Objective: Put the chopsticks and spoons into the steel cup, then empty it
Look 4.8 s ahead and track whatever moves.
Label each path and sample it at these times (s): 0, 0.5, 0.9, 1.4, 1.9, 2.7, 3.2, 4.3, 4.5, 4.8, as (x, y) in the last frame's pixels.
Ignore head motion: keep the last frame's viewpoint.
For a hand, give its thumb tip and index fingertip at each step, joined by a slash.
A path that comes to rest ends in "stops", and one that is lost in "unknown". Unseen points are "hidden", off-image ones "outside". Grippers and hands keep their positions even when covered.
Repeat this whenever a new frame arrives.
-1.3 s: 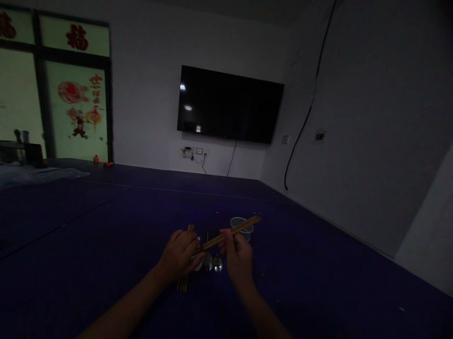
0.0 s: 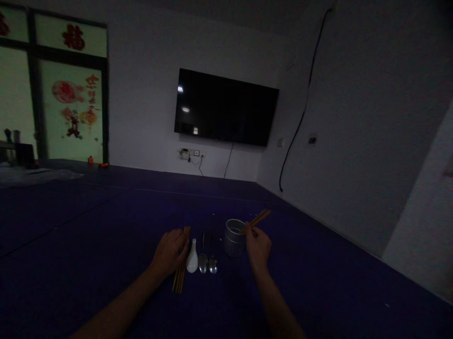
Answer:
pair of wooden chopsticks: (178, 266) (178, 266) (178, 266) (178, 266) (178, 266) (177, 259) (173, 257) (174, 248) (184, 236) (206, 241)
left hand: (187, 242)/(187, 243) (187, 241)/(187, 244) (186, 240)/(184, 246) (184, 245)/(179, 254) (184, 248)/(178, 256) (183, 250)/(178, 258) (179, 249)/(173, 254) (178, 243)/(175, 251) (186, 237)/(182, 244) (199, 251)/(194, 255)
right hand: (247, 222)/(244, 234) (247, 223)/(243, 232) (258, 221)/(263, 221) (207, 244)/(203, 246) (205, 250)/(201, 248) (204, 252)/(201, 250) (204, 251)/(201, 250) (204, 251)/(201, 248) (204, 247)/(201, 239) (205, 245)/(201, 236)

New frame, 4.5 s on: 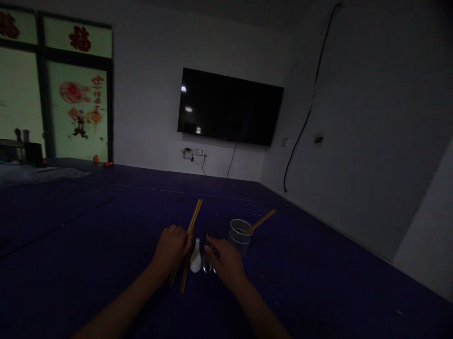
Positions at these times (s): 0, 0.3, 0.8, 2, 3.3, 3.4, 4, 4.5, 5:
pair of wooden chopsticks: (188, 236) (211, 242) (241, 236) (258, 223) (257, 223) (256, 222) (252, 221) stops
left hand: (189, 237)/(185, 244) (202, 251)/(197, 255) (196, 252)/(201, 243) (193, 244)/(196, 242) stops
right hand: (207, 247)/(204, 239) (208, 245)/(204, 236) (238, 233)/(229, 235) (256, 222)/(252, 231) (254, 224)/(261, 223) (252, 224)/(254, 228) (251, 225)/(248, 234) stops

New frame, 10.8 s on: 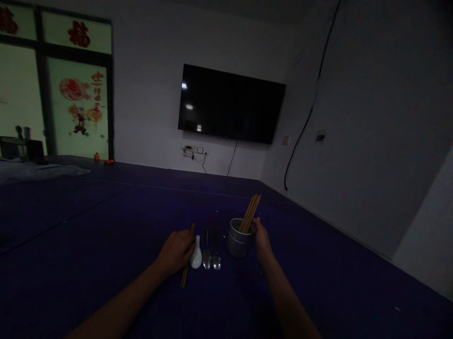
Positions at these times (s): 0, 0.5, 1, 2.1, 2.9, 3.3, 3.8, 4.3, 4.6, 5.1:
pair of darker wooden chopsticks: (188, 259) (188, 259) (188, 259) (186, 255) (182, 253) (181, 253) (181, 252) (180, 252) (184, 243) (199, 245)
left hand: (194, 244)/(195, 245) (193, 245)/(195, 246) (193, 243)/(192, 245) (189, 248)/(185, 255) (187, 245)/(182, 249) (185, 244)/(181, 249) (184, 244)/(180, 249) (183, 246)/(180, 250) (186, 236)/(183, 246) (202, 237)/(201, 251)
right hand: (256, 218)/(246, 220) (254, 218)/(242, 222) (260, 218)/(250, 218) (197, 271)/(191, 264) (198, 268)/(191, 264) (198, 268)/(192, 265) (198, 268)/(192, 265) (197, 269)/(192, 265) (197, 268)/(192, 265) (206, 246)/(197, 246)

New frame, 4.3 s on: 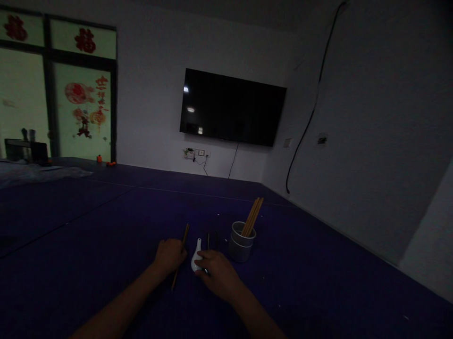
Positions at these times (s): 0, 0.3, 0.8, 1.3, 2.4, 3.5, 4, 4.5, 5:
pair of darker wooden chopsticks: (180, 256) (184, 247) (200, 249) (207, 253) (260, 219) (256, 220) stops
left hand: (184, 250)/(180, 254) (186, 239)/(183, 250) (203, 241)/(202, 255) (210, 249)/(211, 262) (196, 238)/(190, 257) (197, 241)/(190, 259) (197, 241)/(190, 259) (196, 244)/(191, 256) (207, 263)/(204, 243)
right hand: (197, 274)/(192, 270) (198, 273)/(192, 270) (207, 251)/(198, 250) (207, 242)/(206, 253) (256, 222)/(254, 231) (251, 228)/(246, 228) (247, 226)/(245, 228) (249, 224)/(246, 228) (250, 224)/(247, 226)

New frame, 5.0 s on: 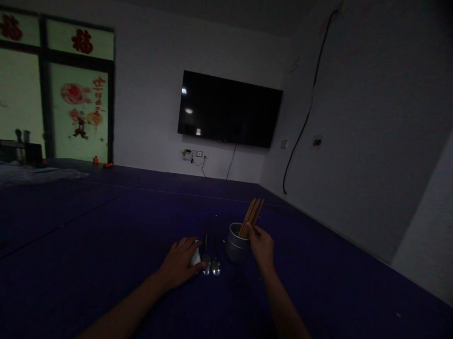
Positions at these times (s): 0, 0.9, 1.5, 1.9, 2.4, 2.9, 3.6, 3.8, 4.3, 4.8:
white ceramic soup spoon: (195, 258) (195, 258) (195, 257) (195, 253) (195, 252) (194, 246) (221, 239) (235, 232) (263, 233) (255, 235)
left hand: (206, 265)/(203, 245) (202, 275)/(201, 249) (202, 274)/(199, 247) (199, 264)/(201, 247) (195, 263)/(204, 246) (193, 260)/(203, 250) (202, 262)/(215, 248) (203, 260)/(214, 246) (199, 258)/(210, 249) (200, 258)/(208, 251)
right hand: (248, 224)/(245, 226) (208, 262)/(202, 257) (204, 263)/(201, 261) (200, 264)/(198, 262) (200, 264)/(199, 262) (202, 264)/(199, 262) (224, 232)/(218, 240) (244, 229)/(237, 227) (272, 229)/(262, 230) (259, 230)/(253, 226)

